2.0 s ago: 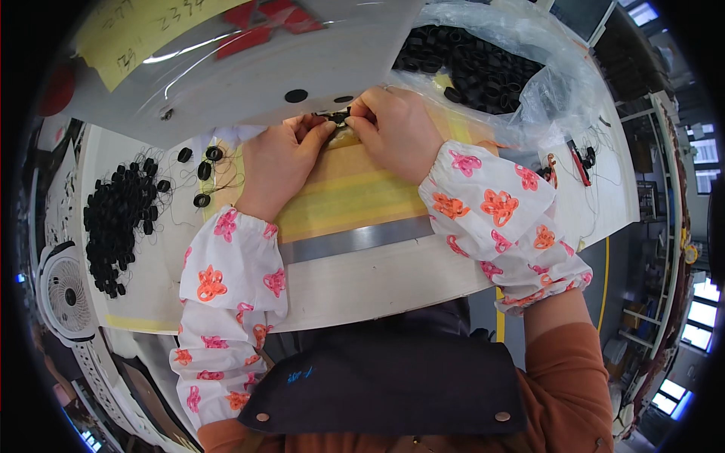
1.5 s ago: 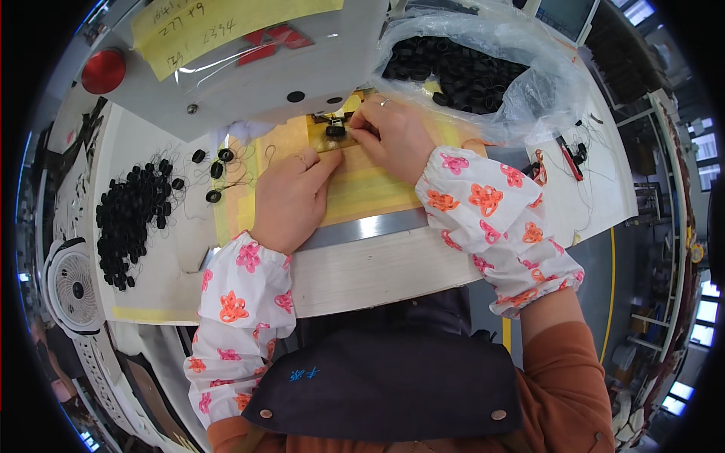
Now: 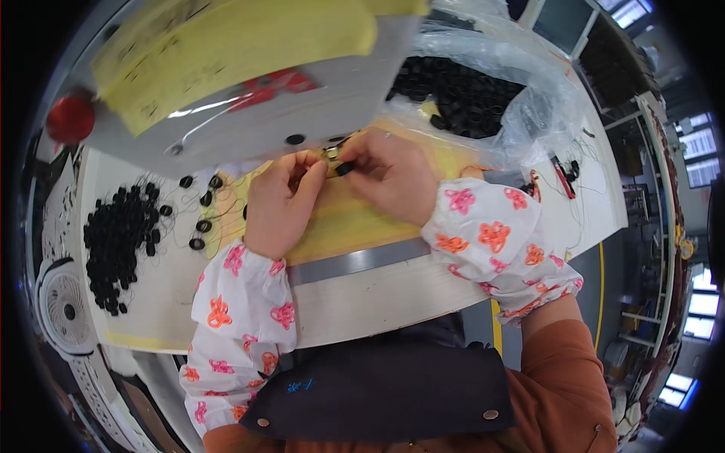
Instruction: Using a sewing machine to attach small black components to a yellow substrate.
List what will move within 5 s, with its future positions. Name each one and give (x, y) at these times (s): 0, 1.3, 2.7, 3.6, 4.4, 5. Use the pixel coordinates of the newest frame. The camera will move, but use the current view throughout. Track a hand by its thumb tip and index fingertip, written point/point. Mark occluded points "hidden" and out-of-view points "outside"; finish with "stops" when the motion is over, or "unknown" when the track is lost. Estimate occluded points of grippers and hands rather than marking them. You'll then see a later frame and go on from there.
small black fabric loop: (344, 169) (326, 157) (326, 151) (321, 148) (330, 258) (323, 175)
left hand: (321, 166)/(315, 168) (322, 164)/(312, 157) (317, 153)/(310, 155) (310, 155)/(294, 157) (318, 173)/(324, 169) (318, 186)/(315, 170)
right hand: (351, 175)/(347, 156) (342, 162)/(344, 154) (342, 150)/(349, 145) (331, 147)/(343, 142) (332, 251)/(328, 233) (330, 177)/(332, 166)

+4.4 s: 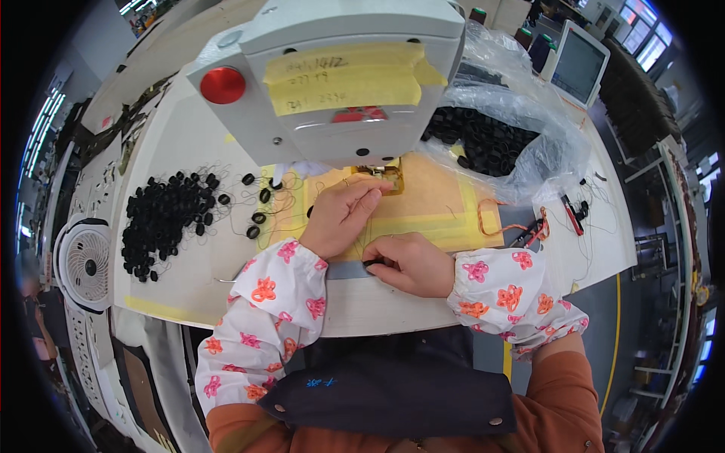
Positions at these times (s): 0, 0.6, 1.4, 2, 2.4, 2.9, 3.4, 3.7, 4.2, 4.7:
small black fabric loop: (373, 264) (378, 195) (383, 178) (384, 181) (382, 181) (379, 178) (376, 178) (369, 242) (378, 235) (304, 209)
left hand: (375, 192)/(380, 192) (372, 205)/(371, 192) (372, 180)/(366, 181) (380, 183)/(354, 197) (371, 183)/(363, 185) (370, 180)/(358, 186) (369, 184)/(357, 184) (370, 269)/(364, 271) (376, 265)/(374, 260) (273, 205)/(273, 199)
right hand: (376, 259)/(375, 243) (384, 199)/(385, 191) (392, 179)/(396, 174) (397, 183)/(402, 179) (396, 181)/(403, 179) (391, 177)/(399, 174) (384, 176)/(393, 171) (377, 244)/(373, 227) (385, 233)/(379, 222) (473, 144)/(473, 135)

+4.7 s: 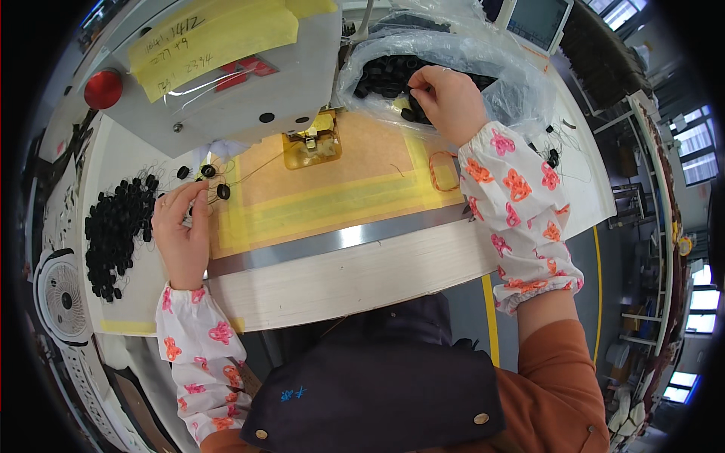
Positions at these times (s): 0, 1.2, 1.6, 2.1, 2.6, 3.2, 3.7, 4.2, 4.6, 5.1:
small black fabric loop: hidden hidden hidden (333, 196) (332, 179) (331, 158) (334, 164) (337, 164) (335, 179) (315, 165)
left hand: (203, 194)/(203, 187) (299, 152)/(299, 157) (302, 157)/(301, 158) (330, 178)/(326, 178) (304, 149)/(305, 154) (312, 167)/(312, 164) (316, 174)/(316, 166) (323, 174)/(320, 166) (343, 195)/(340, 169) (320, 170)/(315, 158)
right hand: (417, 91)/(416, 82) (405, 95)/(402, 85) (407, 94)/(398, 85) (345, 142)/(328, 140) (312, 265)/(300, 251) (334, 164)/(327, 146) (326, 176)/(326, 153) (344, 164)/(332, 140) (338, 174)/(337, 153) (331, 171)/(327, 152)

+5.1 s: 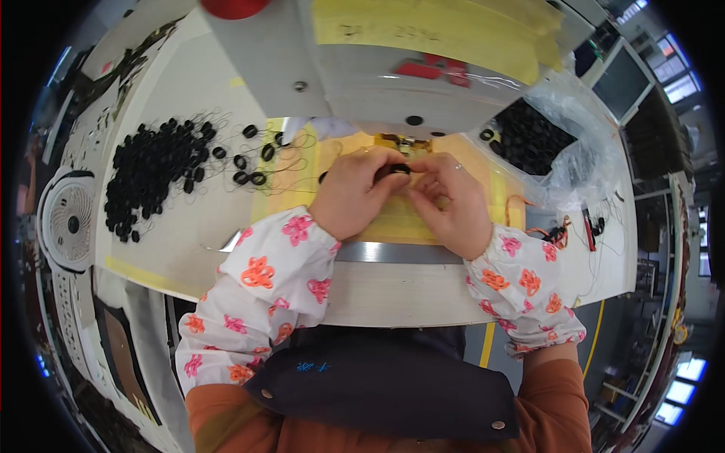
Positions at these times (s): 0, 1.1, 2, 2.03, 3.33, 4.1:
small black fabric loop: (398, 170) (397, 152) (399, 144) (398, 144) (402, 150) (390, 164)
left hand: (404, 178)/(399, 164) (392, 158)/(382, 150) (392, 147)/(381, 144) (392, 147)/(380, 144) (390, 150)/(364, 146) (370, 164)/(377, 159)
right hand: (415, 183)/(417, 162) (410, 161)/(414, 151) (414, 148)/(417, 142) (414, 148)/(417, 142) (411, 149)/(421, 150) (393, 175)/(398, 170)

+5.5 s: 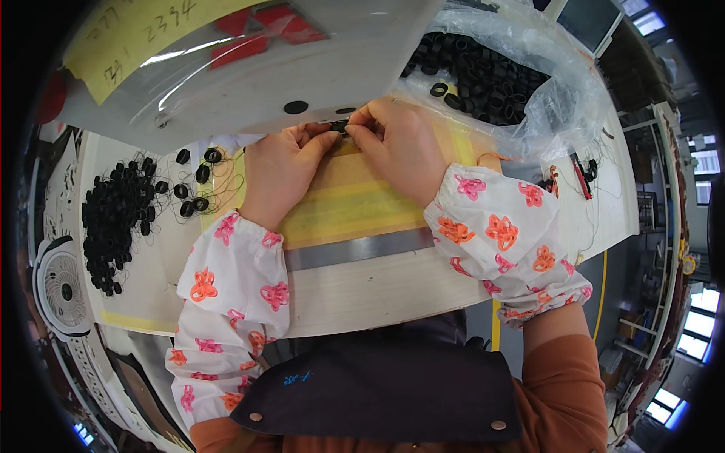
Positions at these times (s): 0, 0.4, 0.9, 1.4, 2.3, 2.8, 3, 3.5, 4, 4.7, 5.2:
small black fabric loop: hidden hidden hidden hidden hidden hidden hidden (350, 133) (352, 146) (335, 164) (337, 131)
left hand: (330, 134)/(323, 136) (328, 131)/(318, 136) (328, 133)/(317, 135) (321, 133)/(313, 135) (324, 149)/(303, 160) (245, 145)/(235, 134) (327, 150)/(315, 140) (319, 138)/(305, 139) (325, 140)/(316, 133) (330, 167)/(323, 162) (330, 135)/(320, 131)
right hand: (355, 128)/(363, 126) (356, 128)/(363, 127) (360, 126)/(366, 124) (348, 127)/(355, 121) (374, 115)/(380, 108) (430, 96)/(430, 90) (411, 102)/(407, 90) (360, 143)/(360, 129) (360, 152)/(351, 127) (338, 170)/(332, 147) (349, 135)/(354, 126)

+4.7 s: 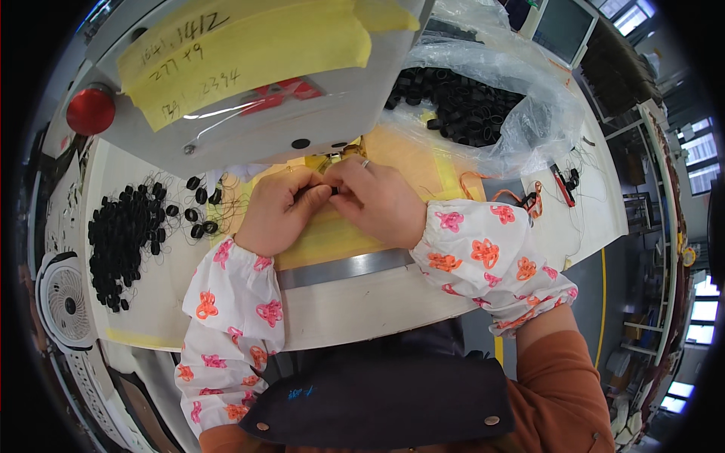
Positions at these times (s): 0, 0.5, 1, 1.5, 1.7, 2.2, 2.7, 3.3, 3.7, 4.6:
small black fabric loop: (333, 190) (334, 160) (334, 155) (336, 153) (333, 153) (329, 155) (332, 143) (334, 193) (336, 237) (333, 169)
left hand: (328, 193)/(322, 189) (327, 164)/(318, 161) (329, 162)/(319, 161) (327, 158)/(318, 159) (325, 159)/(305, 161) (321, 164)/(300, 168) (323, 153)/(304, 156) (349, 210)/(347, 207) (323, 165)/(327, 159) (325, 179)/(319, 169)
right hand: (336, 196)/(330, 175) (344, 163)/(348, 155) (350, 156)/(350, 148) (350, 152)/(354, 147) (347, 152)/(356, 147) (345, 155)/(357, 149) (346, 149)/(358, 142) (337, 176)/(348, 178) (329, 231)/(333, 219) (346, 175)/(356, 164)

